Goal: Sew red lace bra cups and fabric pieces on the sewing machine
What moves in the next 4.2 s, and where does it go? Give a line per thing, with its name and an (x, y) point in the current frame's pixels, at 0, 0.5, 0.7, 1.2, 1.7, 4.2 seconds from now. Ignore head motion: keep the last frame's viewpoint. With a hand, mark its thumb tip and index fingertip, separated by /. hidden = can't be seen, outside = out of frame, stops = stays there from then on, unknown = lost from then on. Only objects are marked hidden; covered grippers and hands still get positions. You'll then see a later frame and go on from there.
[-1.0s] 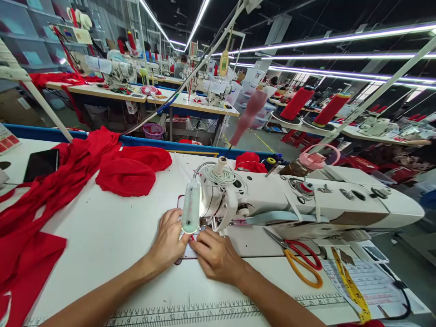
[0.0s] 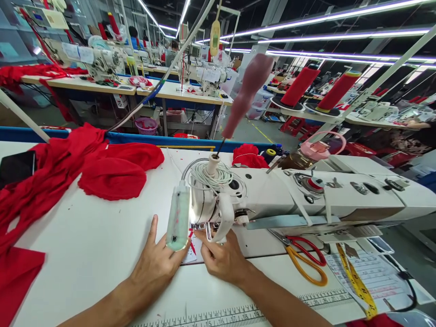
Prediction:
left hand: (177, 247)/(190, 242) (174, 247)/(194, 239) (175, 248)/(196, 237) (175, 249)/(193, 240) (178, 252)/(191, 245) (122, 192)/(120, 187)
right hand: (206, 242)/(193, 234) (207, 243)/(196, 237) (206, 244)/(198, 243) (206, 244)/(192, 237) (203, 249)/(190, 244) (205, 249)/(190, 251)

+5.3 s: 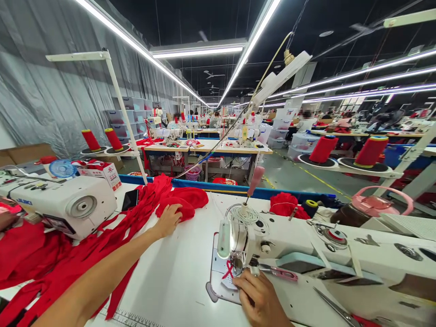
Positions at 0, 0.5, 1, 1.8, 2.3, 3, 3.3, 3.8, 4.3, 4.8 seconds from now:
small red ribbon loop: (229, 270) (229, 270) (229, 270) (229, 270) (229, 270) (235, 275) (235, 271) (234, 267) (234, 263) (234, 263)
red lace bra cup: (176, 209) (167, 191) (177, 229) outside outside (216, 325) (216, 324) (219, 319) (220, 321) (219, 326)
left hand: (185, 217)/(185, 209) (176, 167)/(175, 168) unknown
right hand: (246, 283)/(233, 284) (246, 285)/(234, 286) (236, 309)/(224, 289) (258, 298)/(235, 281) (252, 290)/(239, 281) (240, 280)/(239, 284) (242, 280)/(240, 282) (245, 287)/(239, 286) (244, 287)/(231, 277) (246, 287)/(236, 285)

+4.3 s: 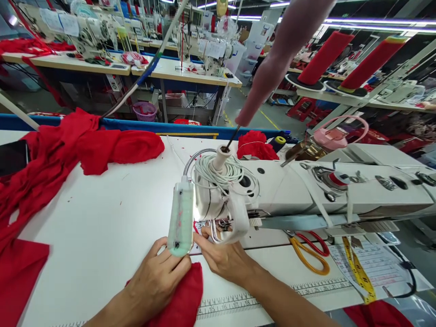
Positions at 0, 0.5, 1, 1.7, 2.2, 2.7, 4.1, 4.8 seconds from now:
small red ribbon loop: (196, 227) (196, 229) (196, 232) (192, 235) (186, 241) stops
red lace bra cup: (178, 298) (177, 301) (174, 303) (164, 309) (91, 253) (74, 241) stops
pink thread snips: (249, 224) (249, 224) (249, 224) (249, 224) (234, 216) (225, 236) (199, 245) (197, 240)
left hand: (178, 259)/(190, 264) (178, 262)/(188, 264) (178, 262)/(189, 265) (175, 268)/(185, 274) (79, 226)/(103, 208) (187, 265)/(190, 245) (182, 257)/(187, 247) (182, 256)/(186, 247)
right hand: (207, 241)/(192, 235) (209, 242)/(198, 241) (214, 242)/(203, 243) (209, 243)/(195, 236) (241, 218)/(232, 211) (234, 239)/(226, 238) (195, 242)/(203, 254) (197, 242)/(204, 248)

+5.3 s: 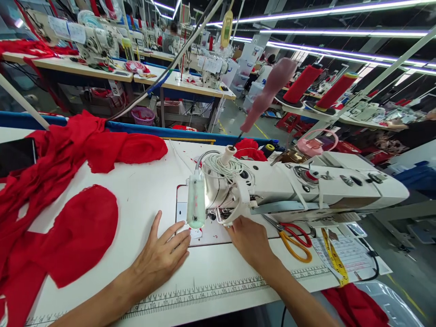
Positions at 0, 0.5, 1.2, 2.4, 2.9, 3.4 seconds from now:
red lace bra cup: (82, 234) (82, 234) (174, 271) (165, 275) (162, 272) (160, 272)
pink thread snips: (221, 229) (242, 225) stops
left hand: (187, 245)/(192, 239) (156, 234)/(162, 228) (150, 274)/(155, 283) (188, 218)/(186, 224) unknown
right hand: (225, 219)/(230, 225) (213, 242)/(190, 240) (173, 283)/(164, 261) (199, 236)/(198, 241) (199, 237)/(194, 236) (199, 235)/(197, 236)

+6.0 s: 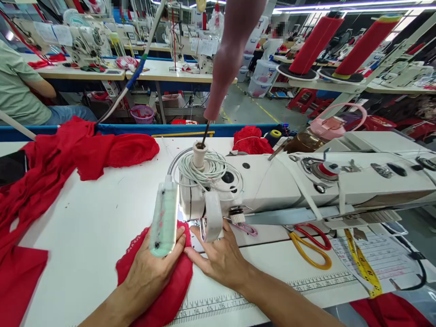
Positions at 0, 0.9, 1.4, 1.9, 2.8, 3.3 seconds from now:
red lace bra cup: (157, 275) (161, 267) (161, 267) (161, 266) (162, 258) (163, 262)
left hand: (172, 247)/(185, 238) (175, 243)/(189, 231) stops
right hand: (188, 245)/(191, 228) (190, 243)/(190, 229) (189, 244)/(191, 228) (190, 243)/(197, 240) (192, 239)/(191, 233) (191, 241)/(193, 225)

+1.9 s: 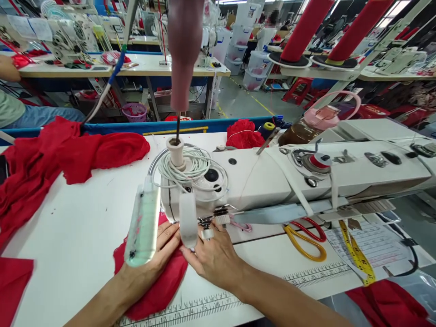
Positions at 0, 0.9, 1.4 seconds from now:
right hand: (182, 244)/(190, 240) (184, 239)/(184, 233) (183, 242)/(185, 225)

